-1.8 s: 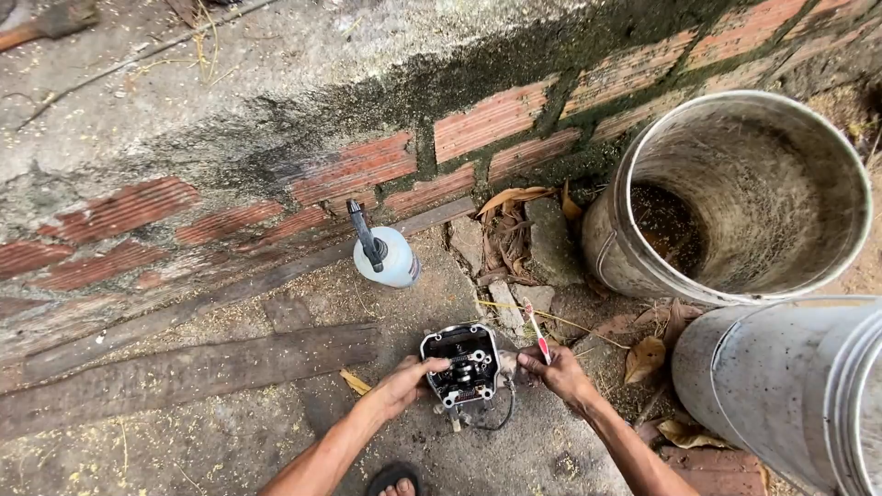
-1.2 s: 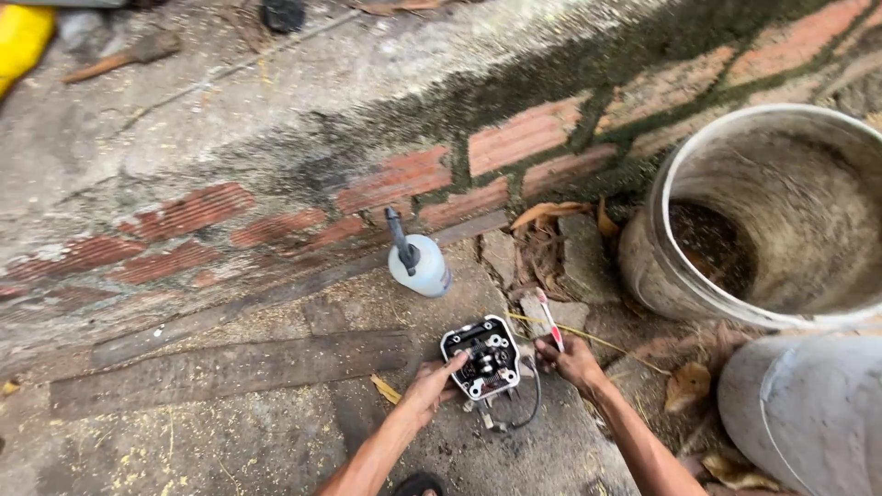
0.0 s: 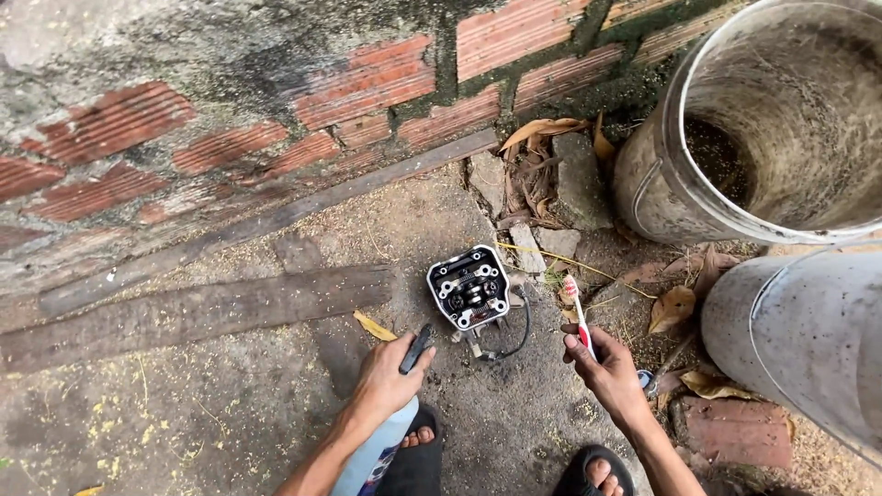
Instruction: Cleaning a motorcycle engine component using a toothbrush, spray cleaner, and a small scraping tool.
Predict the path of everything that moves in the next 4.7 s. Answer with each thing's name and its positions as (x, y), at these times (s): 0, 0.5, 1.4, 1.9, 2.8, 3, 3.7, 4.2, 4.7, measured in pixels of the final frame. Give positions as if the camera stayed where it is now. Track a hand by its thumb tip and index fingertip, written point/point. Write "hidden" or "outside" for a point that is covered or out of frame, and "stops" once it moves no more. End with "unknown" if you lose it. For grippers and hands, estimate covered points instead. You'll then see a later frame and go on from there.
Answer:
red and white toothbrush: (582, 327) (574, 335) (534, 316) (558, 311) (573, 314) (574, 319) (567, 325) (548, 293) (510, 369)
spray bottle with black trigger: (375, 444) (387, 440) (380, 453) (359, 402) (372, 410) (357, 434) (379, 415) (344, 455) (321, 442)
left hand: (430, 355)/(421, 362) (446, 354)/(429, 331) (449, 373)/(440, 357) (428, 320)/(417, 309) (474, 347)/(466, 320) (465, 371)/(457, 339) (485, 342)/(472, 320) (437, 366)/(418, 325) (401, 361)/(389, 320)
right hand: (571, 342)/(564, 333) (572, 359)/(562, 361) (545, 339)/(537, 324) (565, 331)/(558, 313) (581, 336)/(578, 315) (582, 341)/(578, 322) (574, 346)/(571, 328) (549, 312)/(552, 301) (489, 373)/(495, 358)

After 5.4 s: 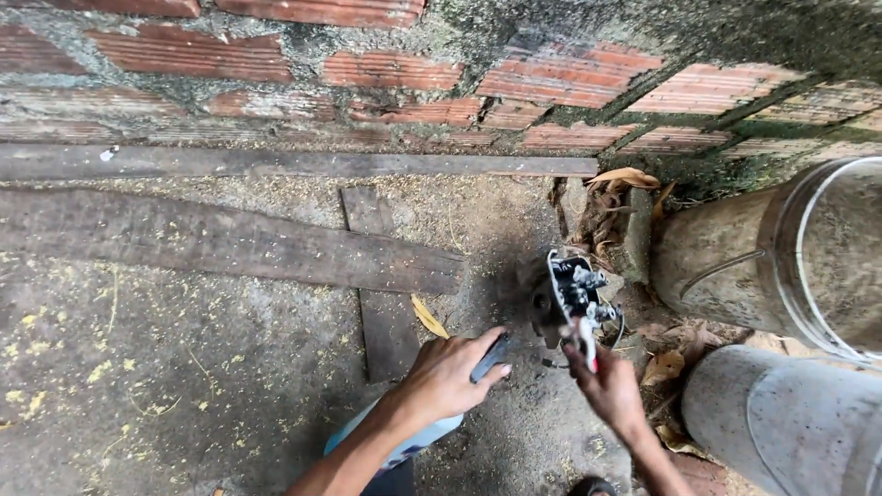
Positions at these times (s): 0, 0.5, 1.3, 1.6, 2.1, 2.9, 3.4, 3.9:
metal engine cylinder head: (566, 300) (583, 295) (593, 304) (553, 302) (554, 313) stops
red and white toothbrush: (590, 353) (633, 341) (667, 308) (634, 338) (639, 341) (639, 343) (635, 339) (625, 341)
spray bottle with black trigger: (393, 430) (437, 390) (445, 409) (406, 405) (420, 400) (398, 385) (405, 419) (389, 418)
left hand: (509, 373)/(503, 329) (558, 334)/(543, 294) (548, 356)/(539, 315) (526, 355)/(523, 317) (539, 355)/(536, 316) (532, 334)/(520, 312) (534, 386)/(527, 344) (523, 389)/(522, 342)
right hand: (571, 357)/(574, 373) (601, 346)/(592, 356) (631, 311)/(625, 336) (603, 332)/(599, 341) (611, 342)/(613, 354) (612, 341)/(617, 371) (610, 340)/(606, 364) (605, 342)/(606, 364)

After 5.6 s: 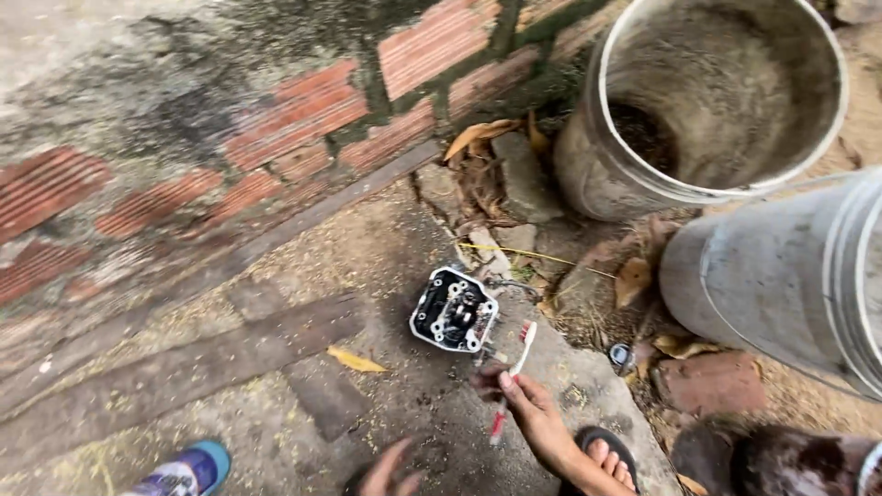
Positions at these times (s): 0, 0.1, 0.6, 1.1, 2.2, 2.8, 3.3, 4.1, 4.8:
metal engine cylinder head: (455, 311) (455, 311) (455, 311) (467, 288) (452, 292) stops
red and white toothbrush: (511, 382) (481, 376) (387, 348) (386, 346) (405, 317) (418, 343) (395, 312) (398, 307) (391, 350)
left hand: (437, 462)/(431, 423) (457, 432)/(452, 393) (374, 373)/(368, 343) (382, 372)/(372, 343) (406, 346)/(396, 324) (416, 354)/(408, 340) (375, 326)/(375, 333) (387, 327)/(385, 325) (384, 366)/(380, 355)
right hand: (502, 378)/(482, 372) (475, 374)/(457, 364) (494, 370)/(493, 352) (483, 325)/(482, 317) (466, 325)/(471, 308) (473, 321)/(474, 306) (470, 324)/(472, 309) (471, 325)/(472, 311) (476, 318)/(479, 305)

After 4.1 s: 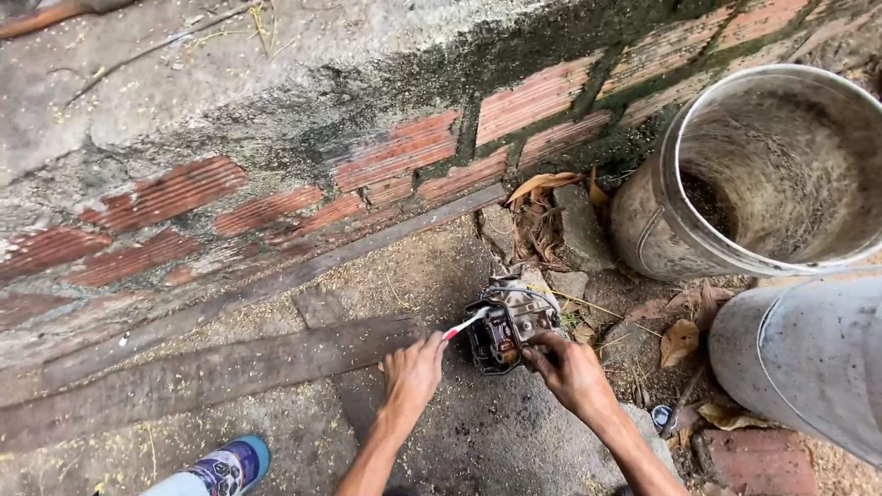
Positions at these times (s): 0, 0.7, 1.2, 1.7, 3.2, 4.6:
metal engine cylinder head: (514, 324) (511, 318) (508, 318) (510, 317) (480, 330) (474, 334)
red and white toothbrush: (452, 332) (438, 374) (457, 373) (457, 365) (445, 351) (349, 412)
left hand: (440, 350)/(437, 347) (430, 388)/(426, 377) (452, 389)/(449, 379) (453, 388)/(451, 381) (444, 379)/(444, 377) (364, 432)/(362, 419)
right hand: (528, 357)/(529, 344) (534, 351)/(536, 339) (524, 357)/(526, 344) (522, 356)/(525, 342) (479, 366)/(482, 363) unknown

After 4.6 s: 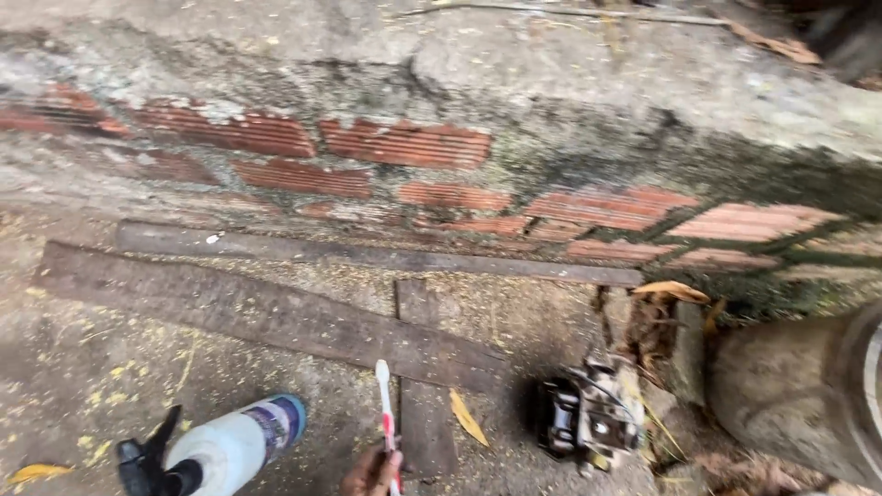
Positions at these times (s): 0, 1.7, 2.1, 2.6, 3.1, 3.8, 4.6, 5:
red and white toothbrush: (389, 424) (525, 488) (554, 495) (552, 491) (551, 491) (562, 456) (558, 475) (559, 479)
spray bottle with black trigger: (227, 448) (238, 426) (381, 483) outside outside outside outside outside
left hand: (396, 455)/(398, 438) (224, 423)/(158, 389) (437, 483)/(446, 413) (527, 469)/(518, 440) (526, 462)/(519, 419) (544, 452)/(537, 412) (533, 453)/(523, 412) (533, 457)/(525, 418)

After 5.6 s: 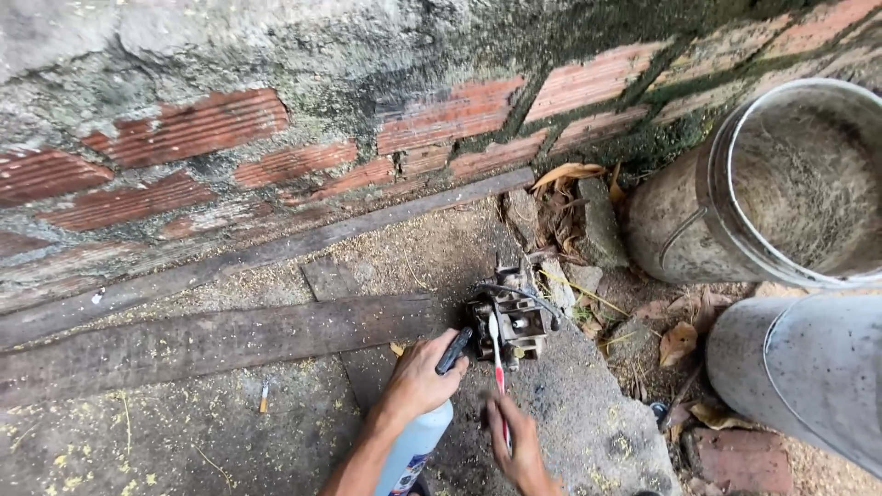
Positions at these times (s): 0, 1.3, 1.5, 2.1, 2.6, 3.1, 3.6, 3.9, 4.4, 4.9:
red and white toothbrush: (499, 373) (494, 373) (490, 366) (495, 368) (492, 346) (496, 378) (503, 397) (507, 398) (499, 400) (494, 364)
spray bottle with black trigger: (415, 441) (412, 440) (414, 438) (413, 438) (411, 439) (411, 443) (410, 461) (414, 461) (408, 453) (320, 285)
left hand: (465, 359)/(453, 327) (464, 350)/(452, 318) (463, 351)/(452, 317) (465, 350)/(455, 318) (463, 357)/(454, 324) (462, 364)/(453, 341) (469, 384)/(457, 350) (474, 382)/(462, 350) (464, 371)/(464, 341) (312, 245)/(264, 204)
right hand: (489, 405)/(474, 394) (486, 405)/(471, 398) (487, 404)/(471, 393) (490, 399)/(473, 389) (487, 389)/(469, 385) (491, 413)/(474, 408) (502, 432)/(486, 428) (504, 432)/(486, 423) (494, 430)/(476, 424) (494, 410)/(473, 403)

